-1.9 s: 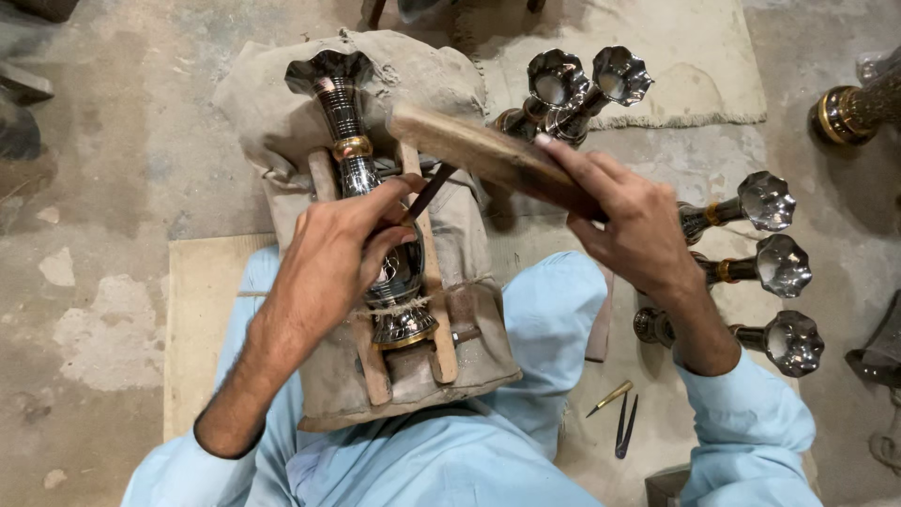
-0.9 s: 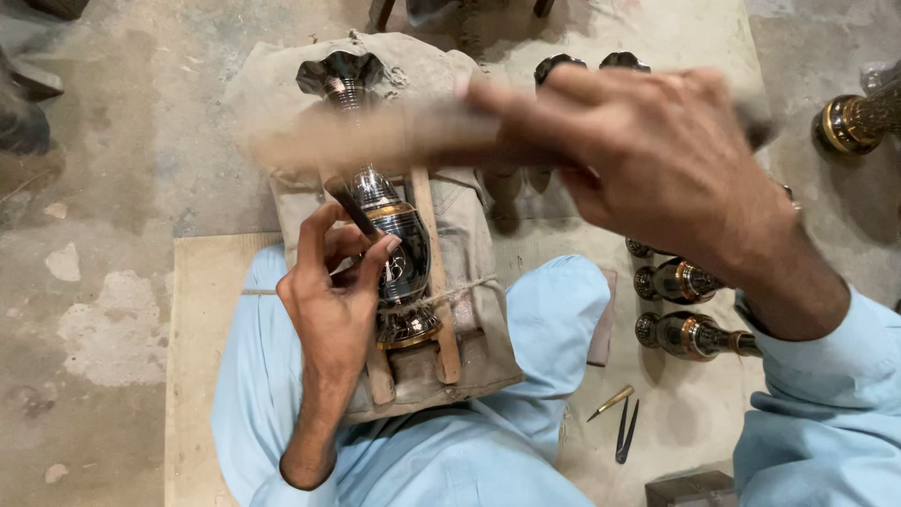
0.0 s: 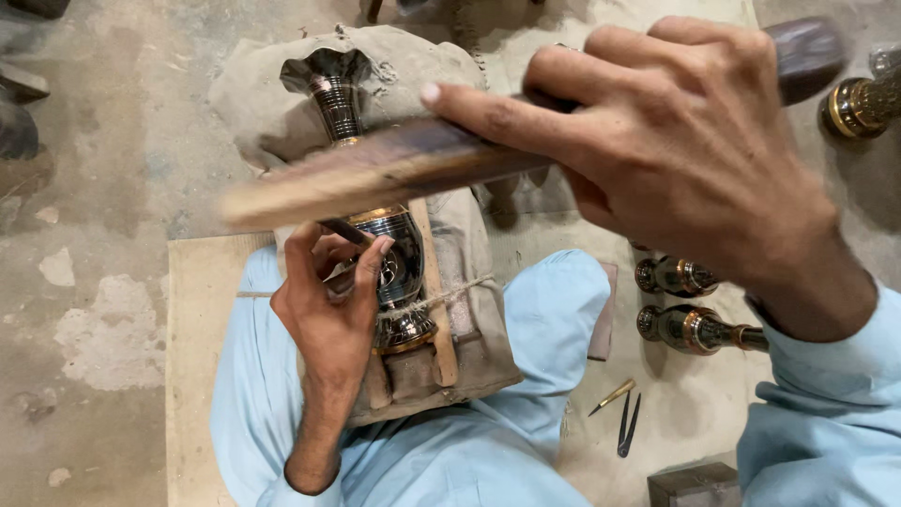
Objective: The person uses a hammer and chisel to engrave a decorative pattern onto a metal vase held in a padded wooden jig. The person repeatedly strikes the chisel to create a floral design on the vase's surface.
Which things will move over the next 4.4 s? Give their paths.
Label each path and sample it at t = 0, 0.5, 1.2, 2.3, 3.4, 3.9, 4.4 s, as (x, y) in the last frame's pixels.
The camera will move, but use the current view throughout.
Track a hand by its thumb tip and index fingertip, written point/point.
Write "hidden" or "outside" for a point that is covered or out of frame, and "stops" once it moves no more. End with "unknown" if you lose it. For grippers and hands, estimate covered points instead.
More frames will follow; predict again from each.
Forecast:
wooden mallet stick: (535, 137) (539, 129) (556, 160) (612, 292) (521, 284) (563, 320) (547, 268)
dark metal chisel: (355, 235) (367, 215) (397, 207) (455, 250) (467, 249) (470, 264) (463, 249)
left hand: (380, 241)/(331, 218) (391, 238)/(348, 199) (409, 240)/(388, 184) (401, 260)/(455, 235) (428, 255)/(476, 236) (432, 248)/(484, 240) (414, 263)/(458, 230)
right hand: (540, 125)/(446, 81) (564, 132)/(485, 67) (602, 179)/(553, 117) (552, 292)/(579, 273) (536, 322)/(539, 280) (537, 316)/(562, 298) (546, 303)/(565, 272)

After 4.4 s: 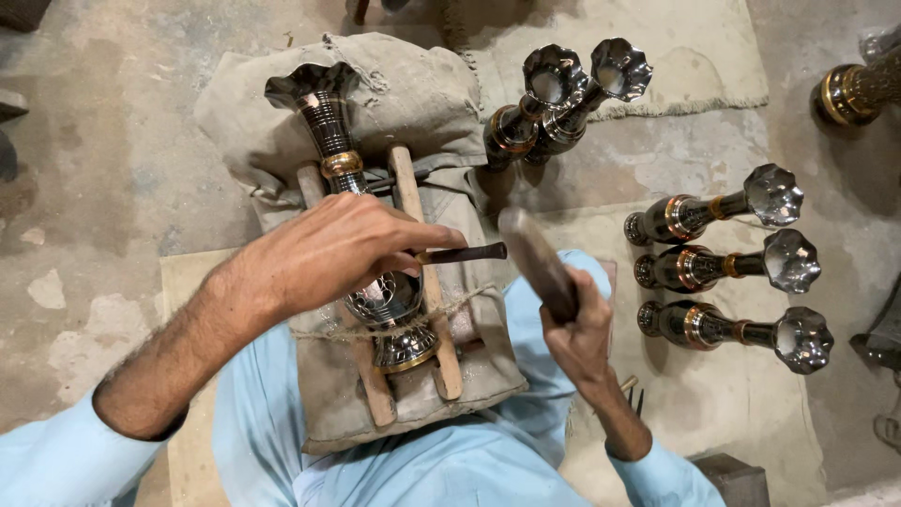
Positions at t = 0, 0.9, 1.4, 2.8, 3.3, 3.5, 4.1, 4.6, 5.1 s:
wooden mallet stick: (542, 268) (570, 95) (581, 89) (556, 255) (615, 262) (658, 277) (566, 241) (652, 160) (599, 117)
dark metal chisel: (455, 255) (411, 210) (395, 212) (443, 236) (453, 253) (455, 261) (449, 252) (439, 239) (415, 209)
left hand: (404, 271)/(449, 236) (395, 251)/(402, 195) (394, 256)/(384, 196) (412, 264)/(449, 211) (409, 271)/(456, 232) (406, 273)/(458, 238) (399, 270)/(451, 228) (409, 265)/(441, 215) (401, 247)/(416, 186)
right hand: (542, 303)/(560, 271) (588, 188)/(576, 110) (588, 176)/(579, 84) (564, 300)/(577, 260) (561, 290)/(584, 260) (570, 286)/(597, 266) (580, 268)/(589, 246) (596, 236)/(625, 189) (594, 205)/(603, 133)

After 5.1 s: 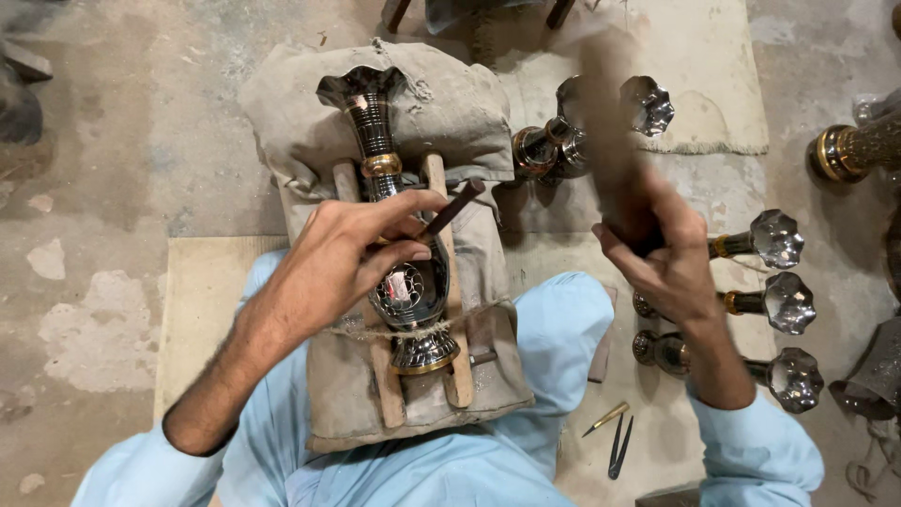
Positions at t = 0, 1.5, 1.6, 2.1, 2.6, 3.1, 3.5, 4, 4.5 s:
wooden mallet stick: (617, 148) (586, 217) (593, 218) (619, 155) (587, 84) (526, 119) (399, 70) (442, 65) (477, 65)
dark metal chisel: (443, 217) (451, 234) (451, 233) (435, 216) (415, 207) (343, 222) (339, 219) (346, 212) (360, 208)
left hand: (425, 252)/(447, 195) (425, 263)/(458, 211) (424, 264)/(456, 213) (415, 252)/(433, 194) (410, 250)/(409, 194) (385, 239)/(338, 217) (383, 234)/(335, 216) (387, 231)/(346, 210) (394, 232)/(348, 195)
right hand: (604, 229)/(620, 163) (611, 252)/(632, 206) (609, 254)/(624, 207) (617, 217)/(625, 159) (613, 185)/(594, 114) (586, 142)/(526, 75) (500, 81)/(399, 25) (494, 57)/(402, 15) (544, 75)/(452, 15)

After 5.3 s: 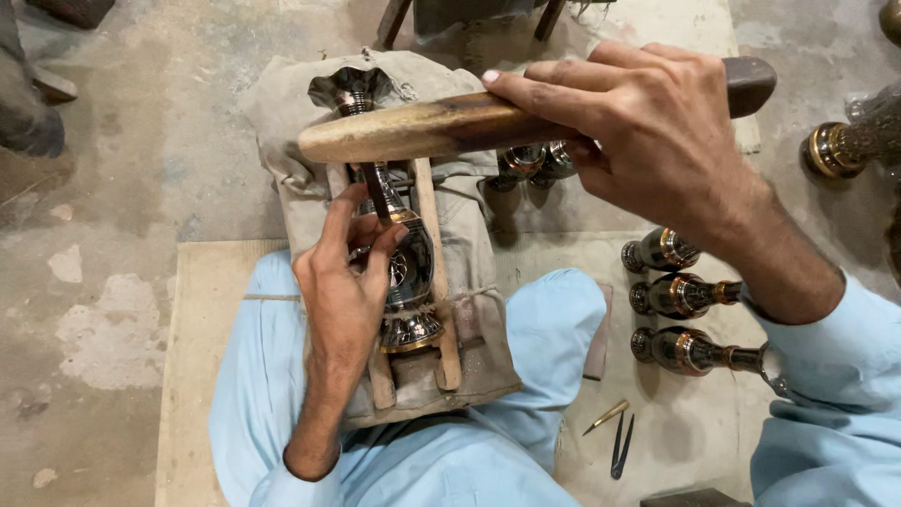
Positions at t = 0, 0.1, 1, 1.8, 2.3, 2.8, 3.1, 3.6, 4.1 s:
wooden mallet stick: (535, 115) (474, 78) (524, 214) (544, 163) (573, 211) (533, 190) (558, 248) (557, 222) (559, 164)
dark metal chisel: (379, 201) (378, 197) (394, 229) (401, 229) (390, 220) (413, 233) (418, 254) (411, 221) (406, 224)
left hand: (395, 226)/(368, 185) (398, 228)/(367, 189) (392, 254)/(386, 202) (402, 256)/(398, 206) (403, 252)/(383, 201) (405, 260)/(406, 211) (417, 274)/(434, 247) (405, 254)/(403, 201) (405, 253)/(397, 206)
right hand: (555, 124)/(498, 71) (548, 119)/(506, 61) (582, 259)/(550, 192) (593, 203)/(564, 141) (604, 220)/(549, 170) (592, 230)/(564, 156) (594, 249)/(578, 213) (598, 256)/(561, 193) (623, 193)/(593, 142)

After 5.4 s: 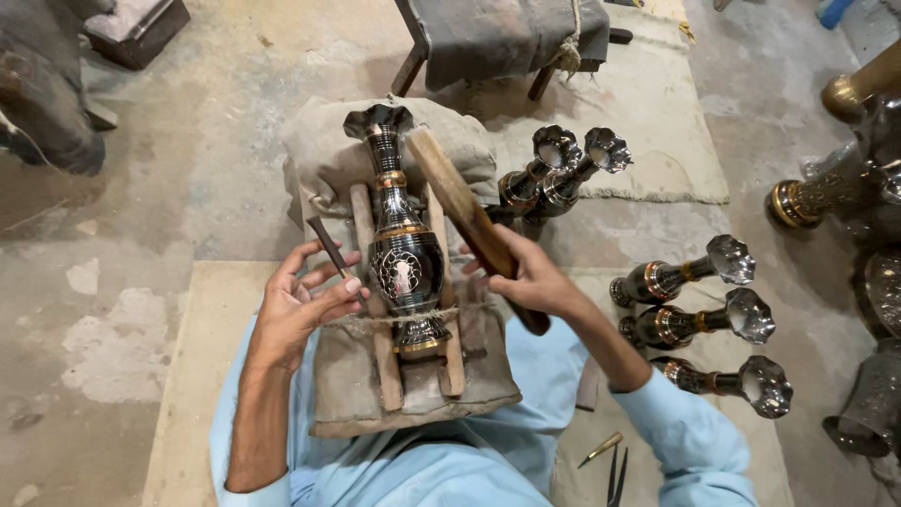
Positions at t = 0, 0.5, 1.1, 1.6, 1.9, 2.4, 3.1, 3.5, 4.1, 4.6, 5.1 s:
wooden mallet stick: (476, 230) (561, 261) (580, 232) (560, 232) (552, 230) (544, 228) (536, 241) (479, 239) (466, 244) (553, 252) (532, 263)
dark metal chisel: (332, 253) (411, 218) (445, 235) (436, 226) (425, 217) (430, 219) (388, 210) (339, 240) (352, 247) (381, 243) (444, 244)
dark metal vase with gold bands: (400, 230) (397, 225) (397, 225) (397, 225) (397, 225) (397, 225) (397, 225) (393, 225) (401, 224) (420, 224) (420, 224)
left hand: (350, 283)/(336, 246) (402, 248)/(407, 200) (421, 262)/(455, 217) (420, 253)/(440, 205) (416, 249)/(428, 197) (418, 253)/(432, 200) (392, 237)/(387, 190) (344, 274)/(340, 235) (359, 282)/(352, 240) (394, 273)/(373, 224) (430, 269)/(441, 220)
right hand: (488, 279)/(468, 222) (484, 306)/(498, 293) (579, 276)/(595, 225) (572, 273)/(588, 212) (583, 269)/(582, 207) (584, 272)/(574, 209) (573, 289)/(563, 230) (485, 288)/(458, 220) (467, 300)/(448, 213) (494, 310)/(504, 295) (562, 307)/(567, 254)

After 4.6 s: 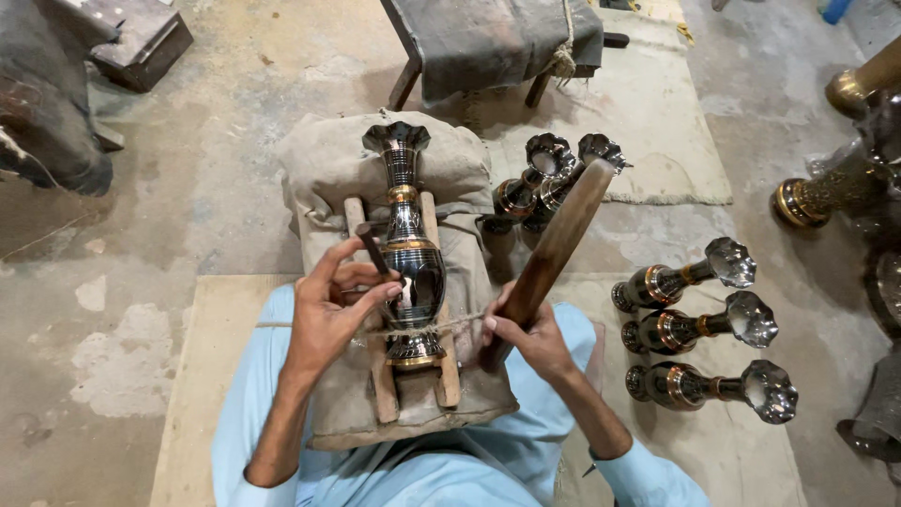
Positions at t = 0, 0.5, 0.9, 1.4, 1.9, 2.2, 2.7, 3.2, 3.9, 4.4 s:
wooden mallet stick: (549, 261) (528, 272) (535, 267) (555, 255) (568, 236) (560, 210) (556, 240) (571, 242) (535, 200) (546, 210)
dark metal chisel: (377, 258) (438, 257) (461, 261) (464, 263) (454, 262) (447, 258) (430, 268) (391, 271) (392, 280) (410, 270)
left hand: (391, 287)/(369, 239) (426, 283)/(434, 234) (440, 286)/(463, 245) (445, 287)/(467, 245) (439, 286)/(451, 244) (436, 282)/(441, 240) (424, 288)/(423, 244) (417, 288)/(382, 263) (414, 291)/(376, 270) (421, 290)/(398, 258)
right hand: (492, 320)/(502, 305) (560, 315)/(563, 262) (572, 310)/(562, 251) (588, 291)/(587, 236) (591, 281)/(585, 214) (588, 264)/(578, 191) (590, 256)/(559, 189) (595, 260)/(545, 211) (520, 203)/(457, 175) (565, 216)/(512, 179)

